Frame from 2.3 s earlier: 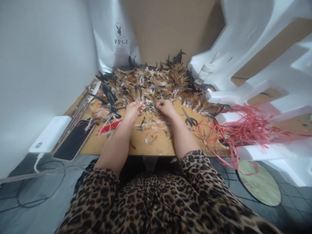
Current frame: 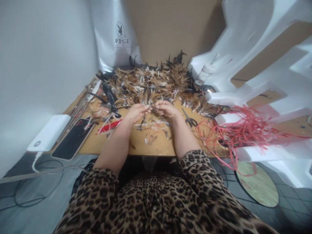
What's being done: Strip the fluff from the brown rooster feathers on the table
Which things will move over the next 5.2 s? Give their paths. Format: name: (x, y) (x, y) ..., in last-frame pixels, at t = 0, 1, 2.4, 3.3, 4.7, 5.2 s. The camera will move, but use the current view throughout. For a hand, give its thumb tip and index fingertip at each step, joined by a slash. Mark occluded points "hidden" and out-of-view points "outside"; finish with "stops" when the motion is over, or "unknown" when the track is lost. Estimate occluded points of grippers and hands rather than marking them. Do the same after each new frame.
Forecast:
bunch of brown rooster feathers: (144, 98) (143, 96) (144, 96) (146, 98) (138, 94) (139, 94)
left hand: (149, 107)/(150, 108) (147, 105)/(148, 106) (148, 105)/(148, 107) (150, 106)/(149, 109) (144, 101)/(144, 103) (145, 103)/(145, 103)
right hand: (157, 108)/(157, 107) (156, 106)/(156, 106) (152, 100)/(156, 103) (149, 103)/(152, 104) (157, 105)/(155, 106) (155, 101)/(155, 99)

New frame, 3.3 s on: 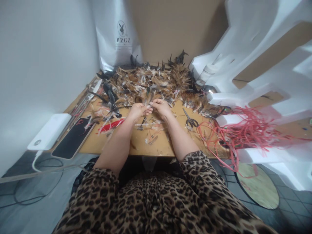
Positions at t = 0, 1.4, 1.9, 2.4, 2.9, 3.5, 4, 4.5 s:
bunch of brown rooster feathers: (147, 98) (139, 94) (140, 94) (145, 98) (141, 95) (143, 95) (147, 97) (143, 95)
left hand: (151, 106)/(150, 109) (145, 101)/(145, 103) (145, 102)/(146, 103) (150, 106)/(152, 106) (146, 104)/(148, 103) (148, 105)/(150, 104) (151, 106)/(150, 108) (148, 105)/(149, 105)
right hand: (150, 103)/(153, 104) (158, 105)/(156, 105) (156, 101)/(156, 98) (153, 102)/(155, 100) (157, 100)/(157, 99) (151, 102)/(152, 103) (150, 102)/(152, 103) (152, 104)/(149, 102)

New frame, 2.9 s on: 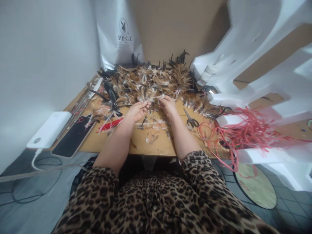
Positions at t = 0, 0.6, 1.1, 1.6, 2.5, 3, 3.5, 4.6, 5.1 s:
bunch of brown rooster feathers: (142, 94) (144, 95) (148, 96) (144, 94) (141, 90) (143, 93) (147, 95) (136, 90) (136, 90)
left hand: (147, 103)/(149, 102) (149, 104)/(151, 103) (152, 105)/(151, 108) (149, 104)/(150, 104) (148, 101)/(149, 102) (149, 103)/(150, 104) (152, 105)/(151, 108) (144, 98)/(144, 100) (144, 98)/(144, 100)
right hand: (158, 99)/(158, 98) (153, 101)/(153, 102) (151, 101)/(153, 103) (153, 103)/(150, 101) (157, 96)/(157, 99) (152, 99)/(153, 102) (150, 100)/(152, 103) (153, 107)/(153, 107) (164, 103)/(162, 105)

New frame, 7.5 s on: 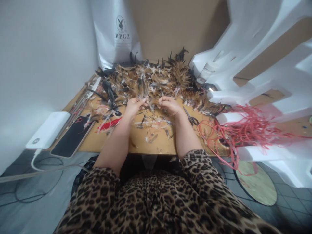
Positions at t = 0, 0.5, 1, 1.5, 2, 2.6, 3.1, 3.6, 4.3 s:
bunch of brown rooster feathers: (140, 89) (143, 93) (138, 92) (141, 93) (146, 96) (147, 97) (138, 92) (142, 93) (146, 96)
single brown rooster feather: (153, 101) (153, 101) (145, 104) (150, 103) (152, 103) (152, 102) (146, 102) (149, 103) hidden
left hand: (147, 99)/(147, 100) (149, 103)/(150, 104) (144, 98)/(145, 98) (148, 101)/(147, 104) (151, 103)/(149, 106) (152, 105)/(151, 107) (145, 98)/(146, 100) (149, 101)/(148, 104) (151, 104)/(149, 107)
right hand: (160, 104)/(159, 103) (158, 98)/(159, 98) (147, 110)/(147, 109) (153, 101)/(154, 102) (154, 101)/(155, 102) (153, 101)/(154, 102) (148, 103)/(149, 105) (150, 102)/(151, 104) (150, 102)/(152, 104)

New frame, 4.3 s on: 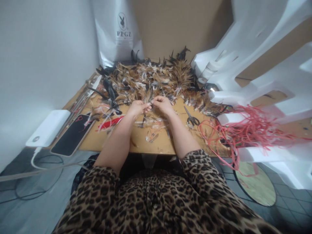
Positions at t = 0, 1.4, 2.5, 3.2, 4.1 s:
bunch of brown rooster feathers: (147, 95) (145, 90) (136, 89) (137, 89) (146, 96)
single brown rooster feather: hidden hidden hidden (151, 109) (153, 97)
left hand: (152, 103)/(150, 107) (150, 102)/(148, 104) (145, 97)/(145, 99) (145, 97)/(145, 100) (152, 105)/(153, 105)
right hand: (152, 101)/(153, 103) (153, 105)/(154, 106) (152, 113)/(151, 114) (155, 112)/(152, 110) (155, 95)/(156, 97)

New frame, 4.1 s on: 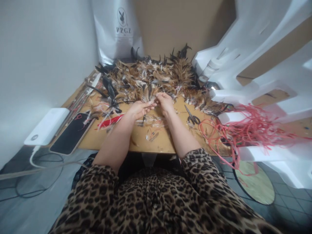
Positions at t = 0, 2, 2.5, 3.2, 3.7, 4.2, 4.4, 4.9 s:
bunch of brown rooster feathers: (146, 94) (153, 93) stops
left hand: (152, 103)/(153, 103) (156, 107)/(155, 108) (155, 111)/(155, 113) (155, 108)/(155, 110) (151, 101)/(151, 101) (151, 103)/(151, 103) (152, 102)/(151, 103) (153, 100)/(153, 102)
right hand: (155, 94)/(157, 95) (152, 102)/(154, 104) (151, 107)/(152, 107) (151, 102)/(151, 101) (152, 98)/(156, 99) (152, 100)/(158, 104) (152, 100)/(157, 104) (152, 99)/(157, 100)

